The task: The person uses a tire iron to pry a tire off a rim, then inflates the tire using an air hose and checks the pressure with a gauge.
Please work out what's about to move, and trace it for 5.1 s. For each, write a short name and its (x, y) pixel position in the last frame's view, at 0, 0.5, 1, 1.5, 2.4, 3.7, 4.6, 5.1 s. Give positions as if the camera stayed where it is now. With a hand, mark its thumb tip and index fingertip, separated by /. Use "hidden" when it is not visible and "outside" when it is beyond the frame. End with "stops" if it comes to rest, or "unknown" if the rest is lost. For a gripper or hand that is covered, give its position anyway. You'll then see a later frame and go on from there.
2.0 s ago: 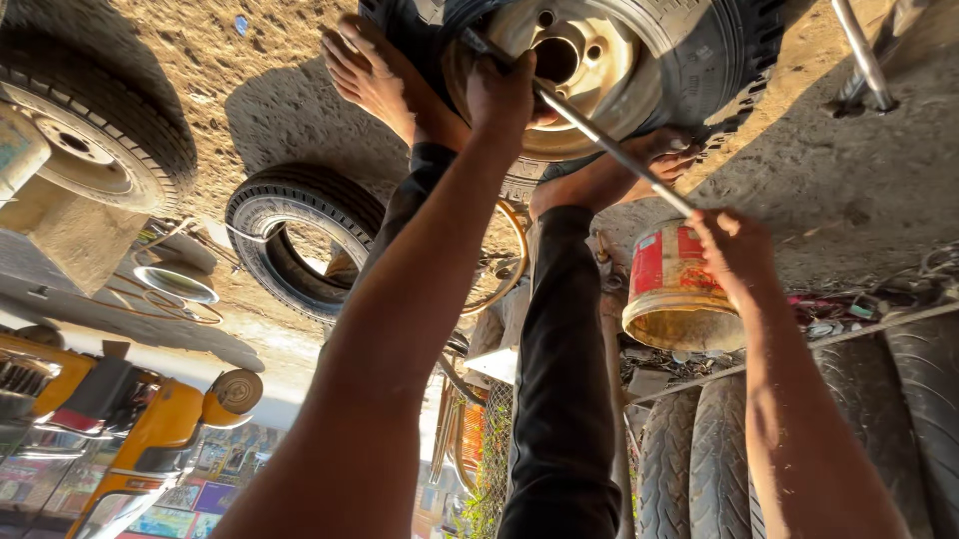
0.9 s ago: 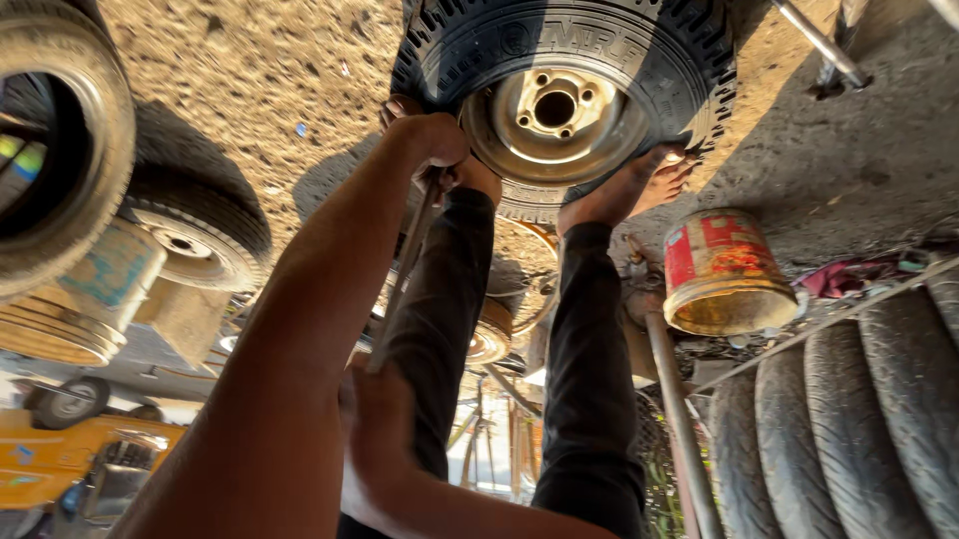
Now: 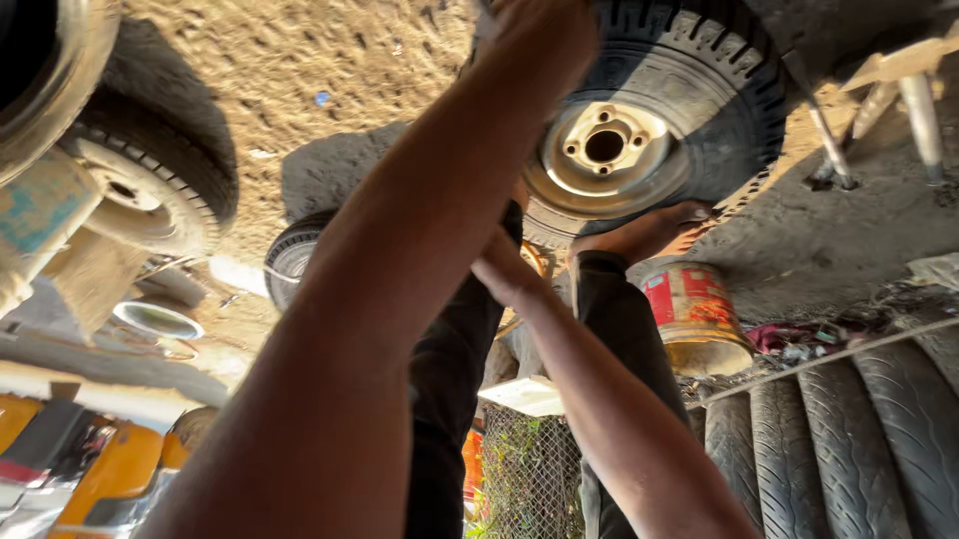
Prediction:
long metal tire iron: (482, 166) (607, 152) (629, 232) (632, 212) (555, 289) (526, 168) (674, 298) (831, 433)
right hand: (446, 231)/(439, 211) (632, 248)/(635, 262) (661, 314)/(656, 328) (673, 269)/(668, 286) (586, 393)/(571, 414) (438, 103)/(362, 103) (646, 351)/(652, 382) (740, 494)/(741, 502)

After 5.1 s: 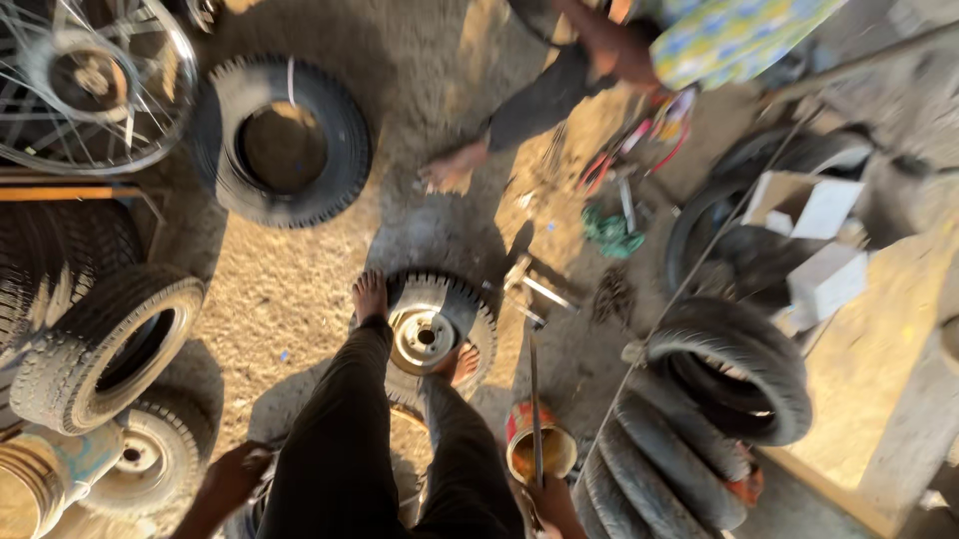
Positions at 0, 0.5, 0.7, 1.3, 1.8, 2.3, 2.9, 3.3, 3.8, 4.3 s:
long metal tire iron: (535, 412) (545, 512) (554, 483) (583, 397) (586, 399) (589, 402) (605, 410) (616, 416) (628, 422) hidden
left hand: (273, 454)/(274, 448) (266, 361)/(263, 358) (202, 359)/(203, 355) (290, 484)/(293, 468) (180, 395)/(181, 390) outside outside/(420, 491) (283, 454)/(280, 450) (325, 454)/(317, 448) (271, 460)/(265, 451)
right hand: (522, 473)/(526, 479) (522, 515)/(528, 528) (530, 506)/(537, 520) (585, 457)/(587, 473) outside (601, 461)/(601, 467) (601, 514)/(613, 532) (612, 499)/(622, 514) (630, 473)/(632, 482) (627, 484)/(629, 499)

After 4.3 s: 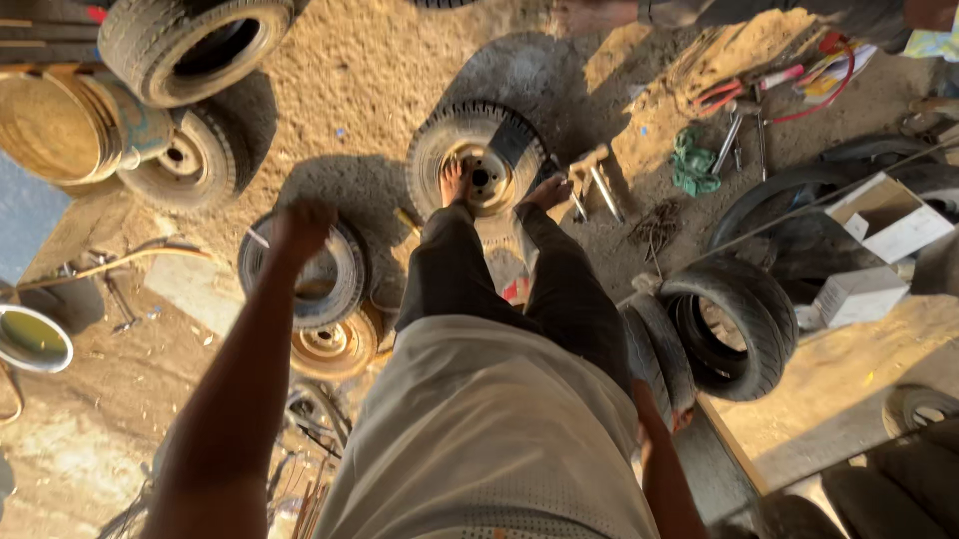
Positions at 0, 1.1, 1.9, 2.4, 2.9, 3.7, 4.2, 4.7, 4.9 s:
long metal tire iron: hidden hidden (584, 257) (575, 223) (590, 293) (607, 228) (572, 331) (575, 273) (601, 248)
left hand: (340, 207)/(335, 198) (323, 234)/(319, 228) (299, 221)/(290, 217) (287, 106)/(285, 101) (347, 181)/(340, 172) (330, 157)/(323, 153) (361, 122)/(353, 112) (322, 133)/(317, 130) (336, 201)/(335, 190)
right hand: (612, 370)/(605, 381) (558, 365)/(561, 380) (574, 295)/(571, 309) (566, 254)/(569, 275) (577, 325)/(578, 342) (590, 266)/(588, 286) (558, 353)/(560, 366) (569, 304)/(569, 315) (584, 278)/(582, 293)

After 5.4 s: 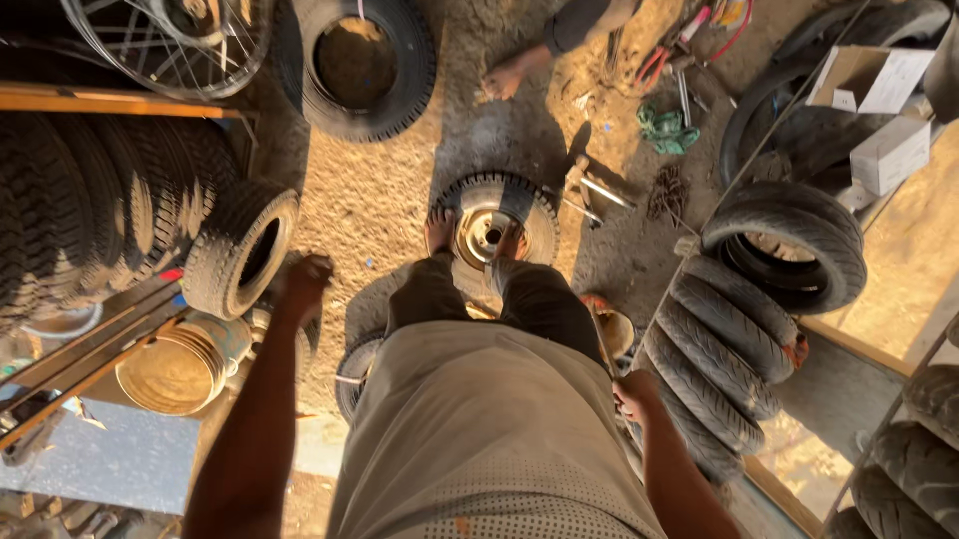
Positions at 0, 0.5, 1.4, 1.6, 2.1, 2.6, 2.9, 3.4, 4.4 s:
long metal tire iron: (601, 303) (582, 348) (472, 296) (470, 296) (475, 288) (479, 283) (477, 288) (488, 288) (469, 255)
left hand: (343, 264)/(341, 259) (373, 262)/(366, 257) (488, 256)/(481, 257) (483, 260)/(468, 255) (480, 251)/(470, 255) (475, 246)/(466, 246) (478, 254)/(464, 244) (485, 250)/(465, 244) (474, 288)/(458, 273)
right hand: (605, 377)/(616, 386) (578, 383)/(589, 399) (457, 363)/(463, 372) (461, 359)/(471, 373) (483, 324)/(479, 344) (485, 303)/(481, 322) (479, 323)/(483, 340) (496, 326)/(501, 343) (456, 301)/(454, 309)

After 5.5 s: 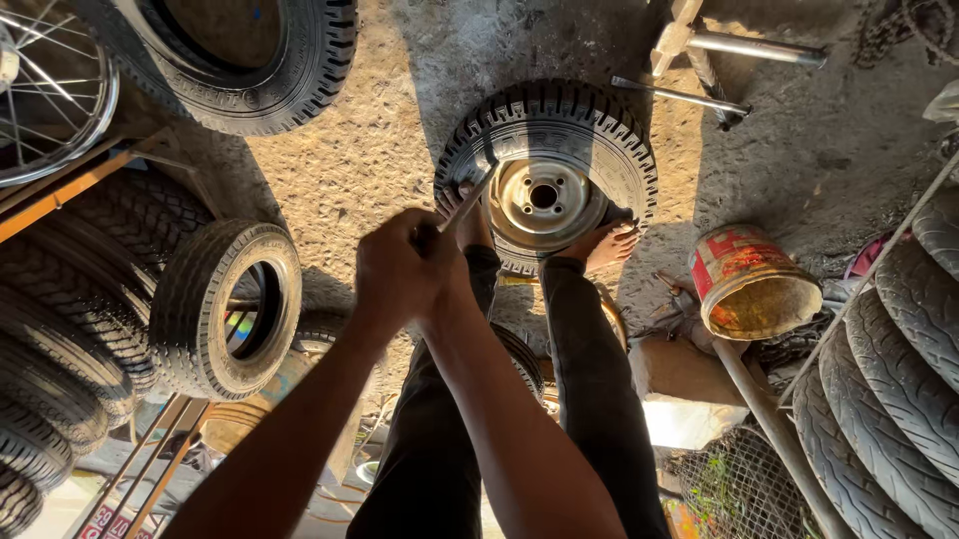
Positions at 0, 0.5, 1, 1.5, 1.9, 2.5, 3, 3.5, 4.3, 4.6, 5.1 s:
long metal tire iron: (465, 210) (456, 190) (426, 160) (537, 252) (533, 281) (539, 258) (535, 242) (528, 260) (476, 280) (506, 243) (486, 188)
left hand: (453, 237)/(441, 230) (427, 177)/(423, 177) (392, 128)/(391, 130) (501, 273)/(493, 264) (506, 240)/(502, 250) (543, 216)/(532, 215) (532, 202)/(523, 205) (521, 197)/(505, 187) (494, 201)/(479, 207) (515, 292)/(504, 250) (449, 207)/(477, 187)
right hand: (435, 232)/(409, 239) (420, 174)/(386, 179) (382, 116)/(358, 107) (541, 284)/(533, 301) (541, 332)/(535, 351) (564, 340)/(560, 352) (569, 310)/(564, 325) (564, 339)/(558, 342) (494, 321)/(484, 348) (468, 280)/(447, 295) (396, 204)/(385, 201)

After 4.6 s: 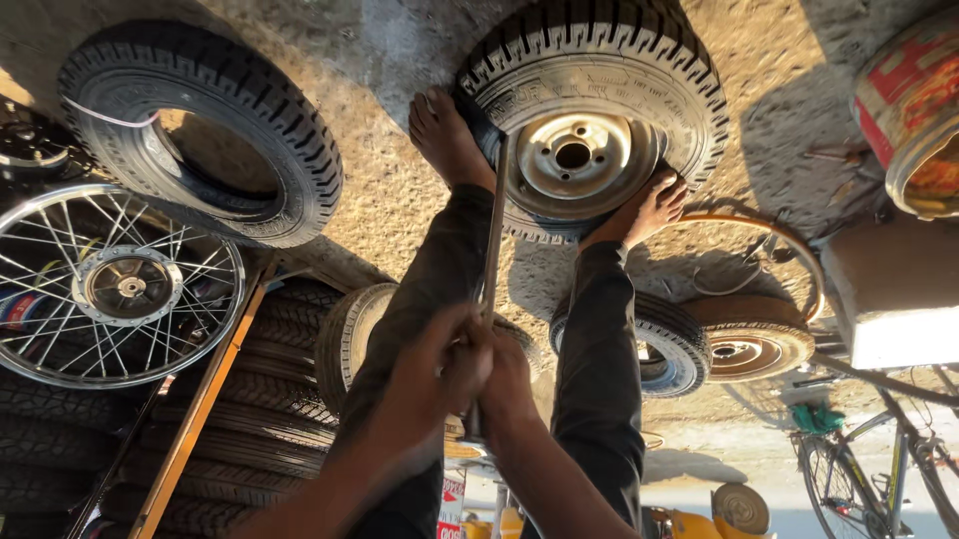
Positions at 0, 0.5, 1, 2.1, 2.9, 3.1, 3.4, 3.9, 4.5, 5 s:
long metal tire iron: (491, 269) (446, 220) (377, 125) (609, 252) (588, 187) (587, 181) (590, 180) (583, 248) (524, 278) (481, 218)
left hand: (497, 341)/(482, 287) (360, 307)/(383, 267) (251, 74)/(276, 77) (577, 185)/(564, 193) (565, 127)/(559, 135) (564, 127)/(560, 140) (564, 124)/(546, 131) (568, 169)/(518, 143) (539, 176)/(526, 182) (475, 298)/(468, 250)
right hand: (478, 320)/(458, 346) (396, 263)/(389, 262) (327, 81)/(313, 92) (635, 328)/(619, 319) (640, 253)/(648, 278) (644, 246)/(649, 263) (648, 240)/(650, 258) (621, 325)/(624, 348) (527, 344)/(527, 384) (445, 285)/(429, 299)

